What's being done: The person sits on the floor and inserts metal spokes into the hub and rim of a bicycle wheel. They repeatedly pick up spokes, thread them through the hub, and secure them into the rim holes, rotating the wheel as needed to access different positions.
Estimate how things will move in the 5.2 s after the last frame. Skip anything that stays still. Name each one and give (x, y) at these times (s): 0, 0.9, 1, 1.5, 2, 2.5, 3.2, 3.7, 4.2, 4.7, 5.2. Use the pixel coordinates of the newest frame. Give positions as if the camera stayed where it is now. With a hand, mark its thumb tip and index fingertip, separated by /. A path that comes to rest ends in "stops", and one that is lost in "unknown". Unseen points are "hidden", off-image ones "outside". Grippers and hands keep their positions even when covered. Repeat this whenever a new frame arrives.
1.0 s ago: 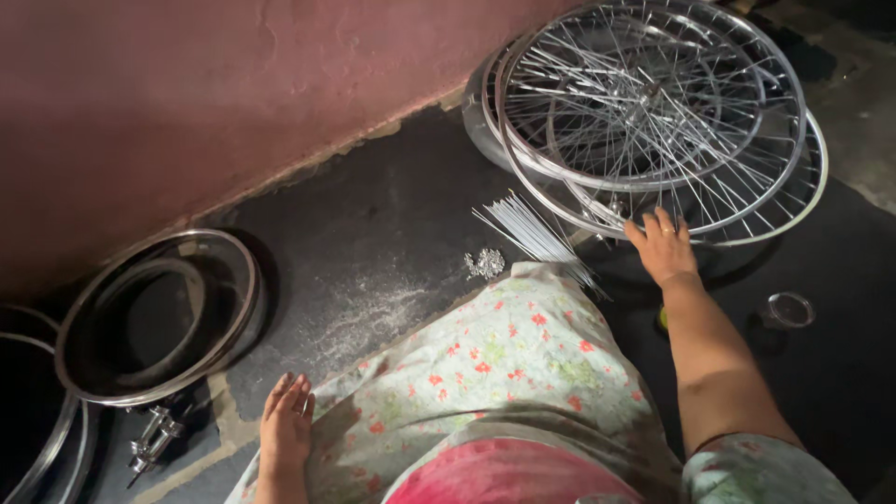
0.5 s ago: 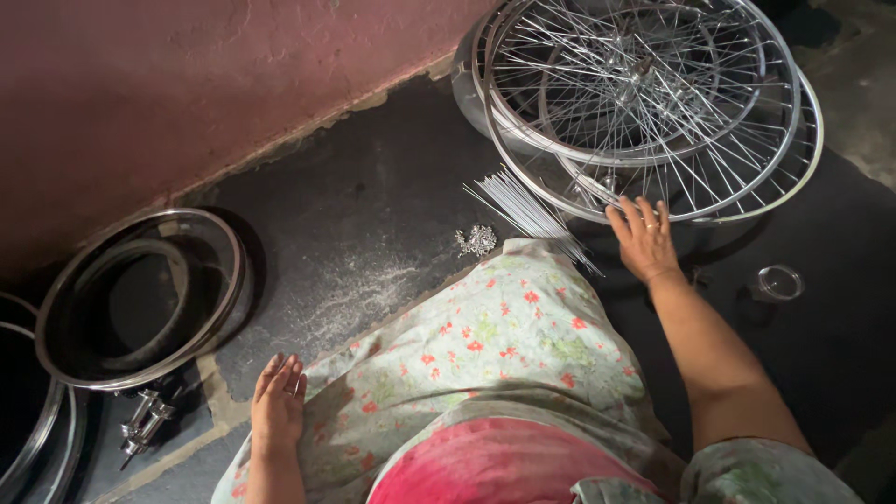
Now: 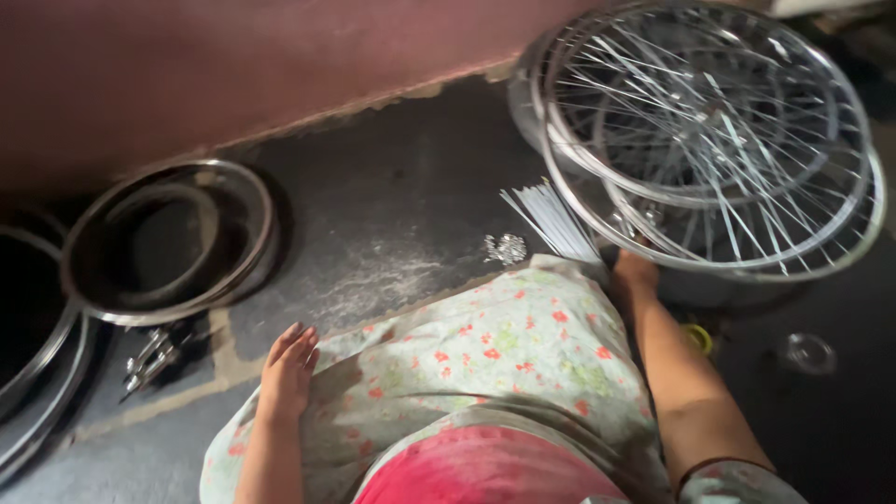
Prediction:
silver bicycle wheel hub: (633, 227) (615, 265) (607, 259) (364, 327) (349, 322) (350, 329) (354, 318) (354, 314) (365, 316) (357, 317) (354, 279)
small bunch of metal spokes: hidden hidden hidden hidden hidden hidden hidden hidden (474, 221) (446, 241) (395, 220)
left hand: (300, 341)/(299, 325) (340, 336)/(340, 316) (353, 327)/(355, 307) (353, 313)/(374, 307) (358, 311)/(348, 300) (356, 321)/(349, 310) (360, 311)/(353, 301) (361, 306)/(355, 298) (372, 310)/(365, 300) (376, 314)/(360, 302) (372, 278)/(344, 264)
right hand: (618, 260)/(625, 243) (617, 273)/(614, 263) (602, 275)/(598, 262) (405, 332)/(381, 306) (555, 246)/(567, 232) (556, 248)/(570, 230) (557, 222)/(559, 217) (563, 216)/(566, 217) (467, 216)/(466, 213) (447, 240)/(454, 234) (417, 255)/(409, 250)

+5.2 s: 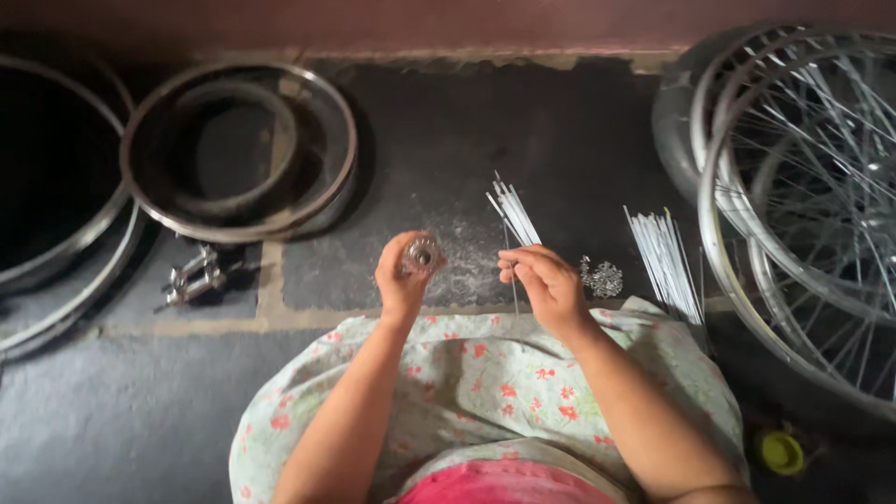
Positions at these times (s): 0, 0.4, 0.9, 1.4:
single metal spoke: (511, 267) (537, 327) (514, 331) hidden
right hand: (517, 265)/(508, 256) (519, 316)/(516, 307) (491, 326)/(495, 314) (522, 243)/(521, 226)

